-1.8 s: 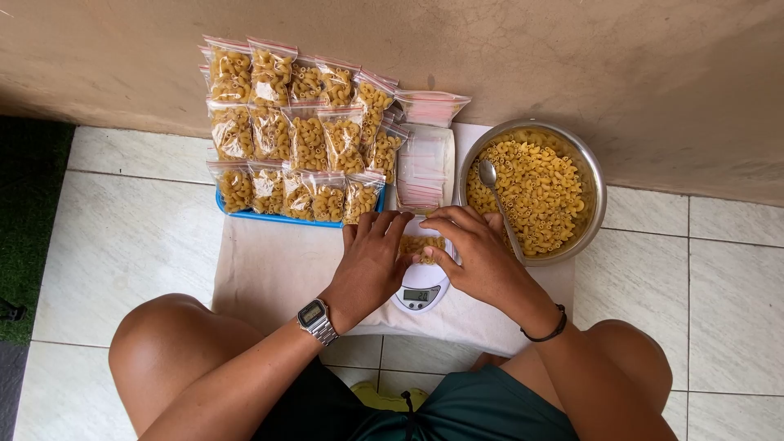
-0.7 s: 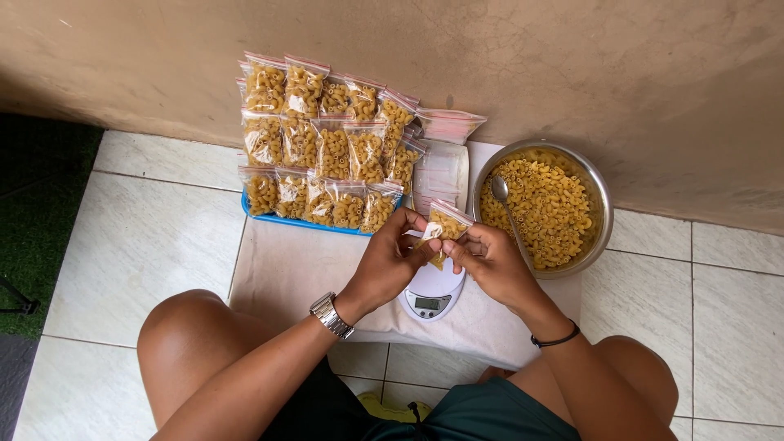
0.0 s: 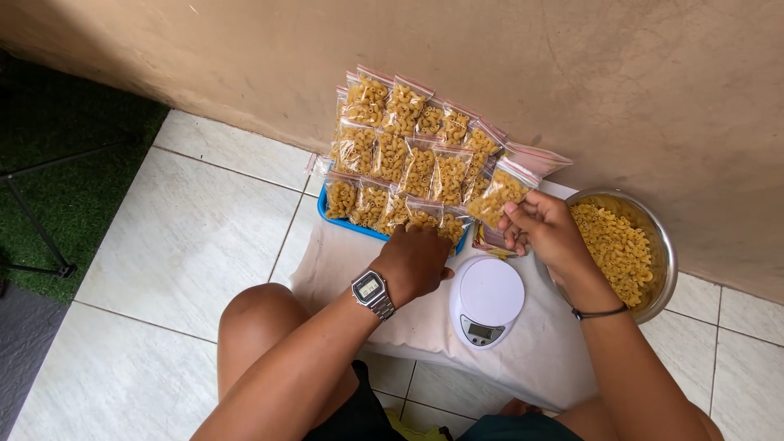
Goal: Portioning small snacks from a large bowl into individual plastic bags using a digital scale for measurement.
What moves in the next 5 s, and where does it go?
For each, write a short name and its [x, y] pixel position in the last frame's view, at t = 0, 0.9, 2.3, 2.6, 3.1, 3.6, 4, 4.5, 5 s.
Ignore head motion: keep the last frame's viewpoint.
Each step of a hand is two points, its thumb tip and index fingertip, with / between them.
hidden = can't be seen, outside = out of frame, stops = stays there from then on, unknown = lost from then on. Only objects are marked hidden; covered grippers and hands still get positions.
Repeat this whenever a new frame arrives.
small zip bag filled with snacks: [501, 196] [431, 105] [416, 104] stops
small clear zip bag: hidden hidden [509, 209] [534, 243] [532, 256] [526, 255] stops
left hand: [448, 273]/[436, 260] [459, 297]/[432, 290] [480, 262]/[480, 248] [524, 266]/[527, 223] [532, 270]/[536, 229] [523, 271]/[531, 234] [520, 267]/[521, 229] [529, 281]/[529, 234] [527, 276]/[529, 238]
right hand: [510, 203]/[505, 211] [428, 123]/[420, 107] [525, 205]/[521, 206] [535, 244]/[538, 235] [548, 250]/[543, 238] [539, 263]/[532, 256] [529, 263]/[529, 258] [538, 264]/[539, 265] [540, 267]/[535, 269]

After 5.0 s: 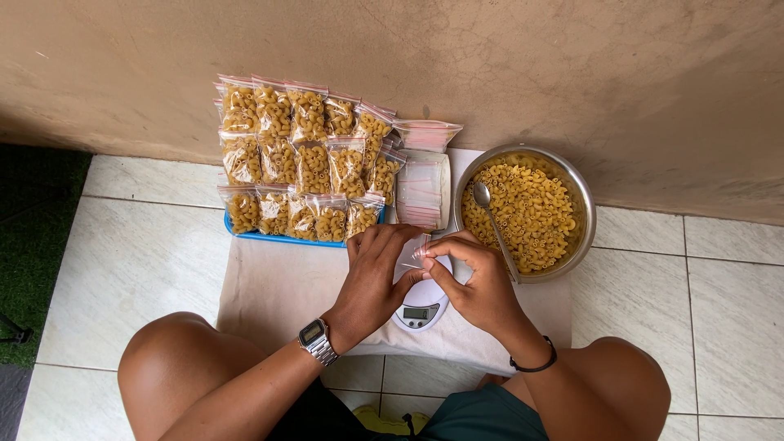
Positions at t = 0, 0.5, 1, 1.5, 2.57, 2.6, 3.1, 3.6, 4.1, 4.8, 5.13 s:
metal spoon: [494, 223] [494, 223] [494, 223] [494, 223] [542, 203] [553, 203] [517, 222] [514, 234] [513, 227] [508, 231] [492, 238]
right hand: [430, 263]/[426, 266] [423, 266]/[419, 267] [427, 276]/[418, 269] [428, 279]/[415, 267] [558, 242]/[548, 222] [564, 242]/[556, 218] [525, 259]/[521, 238] [531, 262]/[512, 237] [541, 249]/[521, 240] [534, 250]/[518, 250] [517, 252]/[500, 254]

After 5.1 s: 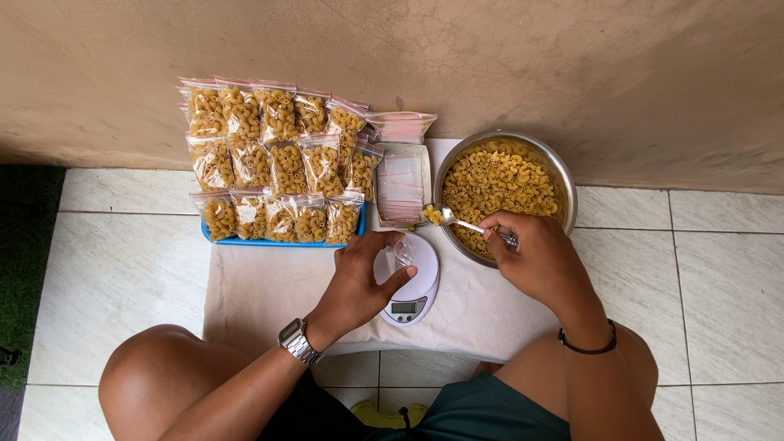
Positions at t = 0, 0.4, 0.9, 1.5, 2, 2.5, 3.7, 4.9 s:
metal spoon: [467, 225] [444, 244] [471, 239] [486, 211] [485, 209] [487, 206] [482, 217] [446, 239]
left hand: [411, 271]/[402, 238] [409, 264]/[397, 238] [411, 265]/[400, 235] [407, 265]/[398, 223] [405, 265]/[395, 223] [408, 268]/[398, 226] stops
right hand: [496, 238]/[480, 240] [470, 253]/[460, 264] [468, 246]/[454, 248] [515, 242]/[488, 211] [510, 233]/[488, 214] [515, 229]/[493, 209] [516, 245]/[485, 219] [473, 254]/[449, 241]

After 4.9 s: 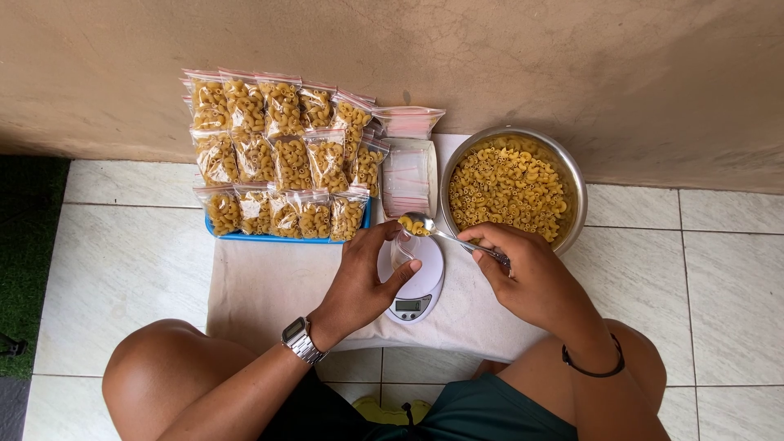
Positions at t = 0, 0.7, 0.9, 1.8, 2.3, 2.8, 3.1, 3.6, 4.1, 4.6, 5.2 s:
metal spoon: [453, 239] [494, 211] [492, 214] [484, 213] [459, 237] [497, 220] [491, 219] [495, 210] [463, 217] [492, 222] [490, 215]
right hand: [481, 254]/[457, 240] [530, 235]/[503, 216] [524, 238]/[498, 219] [514, 237]/[493, 220] [494, 251]/[465, 235] [532, 244]/[501, 222] [526, 242]/[497, 222] [528, 234]/[500, 213] [505, 242]/[475, 223] [526, 242]/[499, 226] [521, 236]/[495, 218]

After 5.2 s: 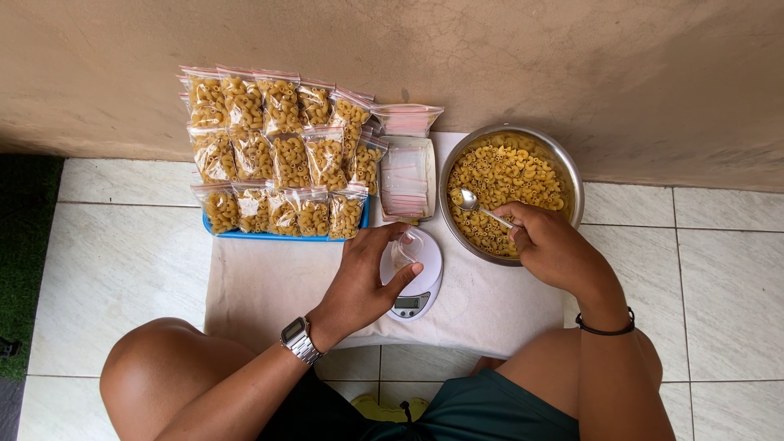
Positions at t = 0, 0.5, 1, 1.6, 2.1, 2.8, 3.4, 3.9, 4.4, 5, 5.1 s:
metal spoon: [489, 213] [488, 221] [488, 214] [488, 207] [485, 224] [487, 215] [490, 206] [488, 227] [489, 232] [491, 220] [489, 218]
right hand: [519, 233]/[493, 216] [518, 236]/[493, 224] [521, 231]/[498, 219] [524, 230]/[497, 212] [522, 244]/[495, 228] [528, 236]/[498, 220] [531, 236]/[498, 212] [528, 248]/[498, 233] [526, 250]/[498, 237] [528, 237]/[502, 223] [526, 236]/[500, 222]

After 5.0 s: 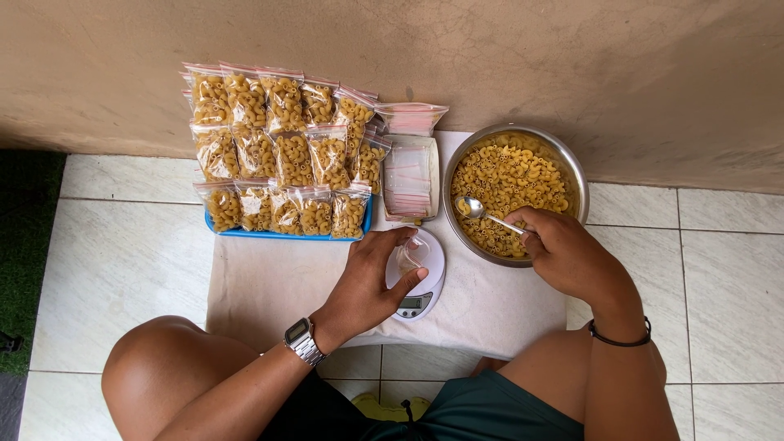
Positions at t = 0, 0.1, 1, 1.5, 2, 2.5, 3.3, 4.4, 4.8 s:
metal spoon: [495, 219] [493, 218] [489, 217] [486, 214] [490, 217] [482, 221] [494, 222] [462, 220] [495, 224]
right hand: [532, 237]/[506, 223] [530, 236]/[504, 222] [536, 250]/[501, 221] [526, 242]/[496, 221] [531, 236]/[501, 221] [525, 239]/[498, 225] [534, 240]/[506, 226] [511, 241]/[485, 228] [534, 242]/[508, 229]

